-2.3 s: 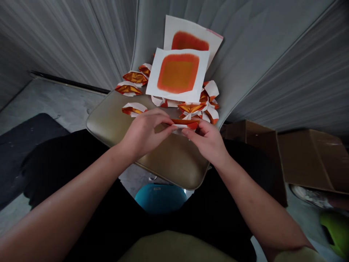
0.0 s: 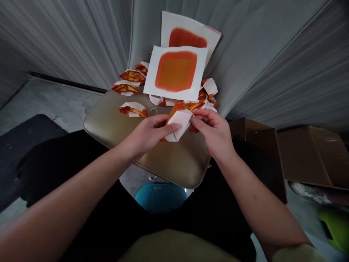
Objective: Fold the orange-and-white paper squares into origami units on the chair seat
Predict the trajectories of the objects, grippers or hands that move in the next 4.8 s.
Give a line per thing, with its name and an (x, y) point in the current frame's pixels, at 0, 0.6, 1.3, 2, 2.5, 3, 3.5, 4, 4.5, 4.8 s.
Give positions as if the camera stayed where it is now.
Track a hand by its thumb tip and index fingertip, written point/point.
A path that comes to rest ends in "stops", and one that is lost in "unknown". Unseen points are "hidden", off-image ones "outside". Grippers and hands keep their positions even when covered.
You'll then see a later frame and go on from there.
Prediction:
orange-and-white folded paper piece: (178, 122) (181, 127) (181, 124) (178, 122) (172, 122) (174, 123) (176, 118) (178, 122) (180, 129) (182, 133)
left hand: (183, 125)/(181, 122) (183, 134)/(180, 135) (182, 133)/(177, 134) (180, 131)/(177, 128) (164, 119)/(171, 120) (163, 120)/(165, 123) (166, 118)/(168, 120) (168, 124)/(169, 122) (172, 126)/(173, 127) (174, 127)/(175, 132)
right hand: (190, 117)/(191, 114) (188, 125)/(189, 123) (191, 119)/(190, 117) (190, 125)/(186, 120) (190, 123)/(192, 109) (182, 129)/(184, 134) (183, 127)/(183, 120) (187, 127)/(185, 125) (189, 129)/(183, 120) (194, 132)/(181, 127)

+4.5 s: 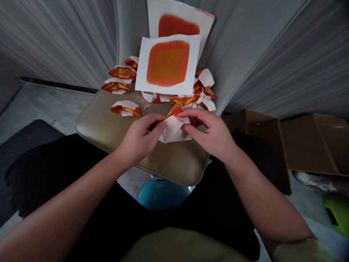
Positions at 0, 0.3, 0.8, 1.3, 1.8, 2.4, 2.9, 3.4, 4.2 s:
orange-and-white folded paper piece: (174, 126) (177, 130) (175, 127) (177, 120) (177, 123) (178, 125) (174, 119) (173, 116) (187, 108)
left hand: (166, 123)/(168, 124) (168, 125)/(169, 129) (168, 125)/(169, 129) (165, 122)/(168, 118) (164, 127)/(166, 123) (178, 142)/(174, 125) (165, 125)/(166, 117) (164, 123)/(164, 105) (168, 120)/(167, 118)
right hand: (184, 126)/(177, 116) (189, 129)/(175, 124) (187, 124)/(178, 119) (181, 126)/(178, 103) (185, 123)/(175, 119) (192, 125)/(174, 116) (185, 126)/(176, 115) (184, 123)/(183, 108) (198, 107)/(200, 89)

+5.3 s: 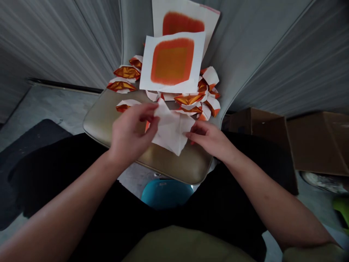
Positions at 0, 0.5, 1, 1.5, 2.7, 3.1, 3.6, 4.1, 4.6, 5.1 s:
orange-and-white folded paper piece: (171, 127) (179, 150) (176, 150) (174, 153) (172, 153) (171, 154) (172, 161) (170, 165) (170, 173) (177, 156)
left hand: (156, 119)/(158, 108) (173, 153)/(184, 145) (175, 172)/(181, 160) (163, 161)/(167, 157) (157, 168)/(164, 156) (156, 170)/(162, 155) (157, 173)/(161, 160) (155, 173)/(160, 163) (155, 176)/(159, 172) (160, 164)/(163, 159)
right hand: (184, 133)/(186, 131) (187, 139)/(186, 131) (183, 144)/(177, 141) (180, 148)/(175, 145) (183, 170)/(175, 144) (181, 164)/(175, 143) (181, 176)/(177, 155) (181, 181)/(173, 165) (185, 178)/(177, 174) (190, 159)/(182, 157)

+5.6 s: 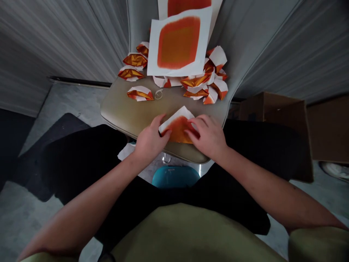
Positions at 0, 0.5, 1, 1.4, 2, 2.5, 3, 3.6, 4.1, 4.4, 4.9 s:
orange-and-white folded paper piece: (179, 127) (184, 134) (181, 128) (181, 125) (177, 125) (176, 139) (179, 139) (180, 139) (181, 141) stops
left hand: (168, 130)/(165, 115) (168, 144)/(177, 138) (172, 139)/(171, 137) (173, 132)/(170, 133) (164, 133)/(162, 129) (159, 124)/(167, 117) (170, 131)/(175, 131) (176, 132)/(178, 122) (171, 141)/(176, 135) (172, 147)/(173, 138) (175, 139)/(173, 138)
right hand: (186, 130)/(187, 121) (192, 129)/(179, 130) (190, 150)/(188, 140) (193, 134)/(192, 131) (192, 133)/(189, 133) (193, 131)/(184, 132) (192, 131)/(186, 131) (190, 132)/(189, 130) (190, 144)/(187, 139) (189, 147)/(186, 139) (186, 142)/(187, 138)

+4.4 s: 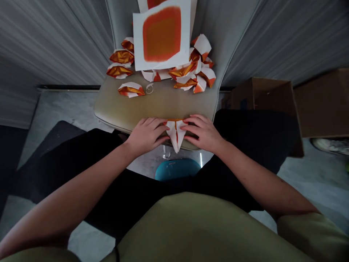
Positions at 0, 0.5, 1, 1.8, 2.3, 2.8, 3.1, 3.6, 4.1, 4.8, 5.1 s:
orange-and-white folded paper piece: (176, 133) (176, 132) (174, 129) (174, 130) (174, 131) (174, 130) (171, 105) (171, 89) (174, 89) (175, 93) (173, 97)
left hand: (168, 138)/(168, 129) (170, 130)/(168, 130) (170, 125)/(169, 119) (171, 130)/(173, 127) (171, 130)/(168, 117) (168, 125)/(167, 119) (164, 101)/(164, 97) (163, 88)/(160, 73) (170, 98)/(170, 77) (171, 97)/(169, 87) (171, 98)/(168, 88)
right hand: (184, 136)/(180, 129) (180, 131)/(181, 128) (180, 124)/(179, 120) (180, 122)/(179, 117) (180, 124)/(180, 120) (176, 122)/(178, 121) (172, 94)/(172, 96) (174, 86)/(170, 92) (177, 91)/(172, 90) (176, 91)/(170, 89) (175, 96)/(169, 95)

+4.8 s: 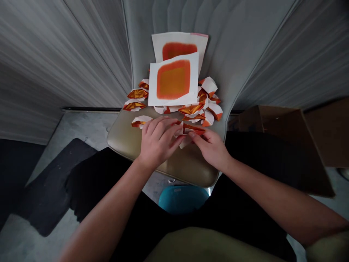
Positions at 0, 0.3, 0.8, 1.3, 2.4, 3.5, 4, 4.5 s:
orange-and-white folded paper piece: (187, 132) (185, 136) (185, 137) (185, 137) (185, 145) (188, 134) (189, 133) (190, 134)
left hand: (183, 135)/(181, 127) (183, 137)/(180, 128) (183, 139)/(180, 133) (184, 141)/(179, 133) (185, 140)/(178, 137) (177, 132)/(177, 122) (177, 133)/(177, 131) (184, 136)/(184, 133)
right hand: (188, 132)/(182, 128) (187, 136)/(180, 133) (187, 135)/(179, 131) (188, 140)/(178, 135) (187, 139)/(178, 140) (191, 127)/(189, 131) (190, 129)/(187, 129) (198, 122)/(191, 135)

